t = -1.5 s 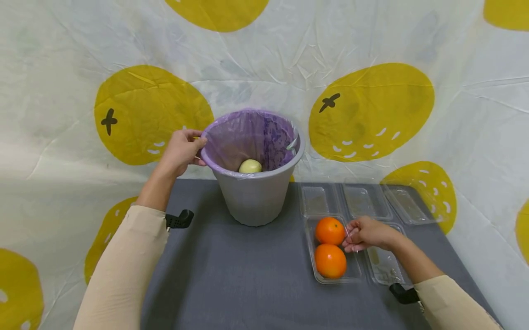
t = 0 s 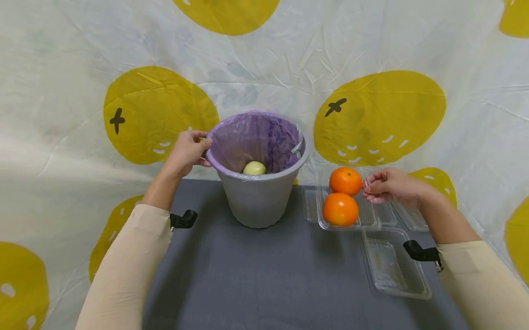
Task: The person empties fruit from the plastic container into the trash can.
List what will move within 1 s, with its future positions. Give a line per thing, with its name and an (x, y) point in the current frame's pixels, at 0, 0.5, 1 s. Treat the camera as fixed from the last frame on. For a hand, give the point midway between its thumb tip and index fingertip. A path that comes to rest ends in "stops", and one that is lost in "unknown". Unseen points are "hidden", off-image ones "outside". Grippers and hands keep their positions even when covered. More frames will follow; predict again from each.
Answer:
clear plastic container: (346, 198) (346, 163) (338, 126)
orange: (345, 182) (349, 148) (344, 110)
orange: (340, 210) (340, 175) (329, 137)
right hand: (372, 191) (377, 156) (372, 122)

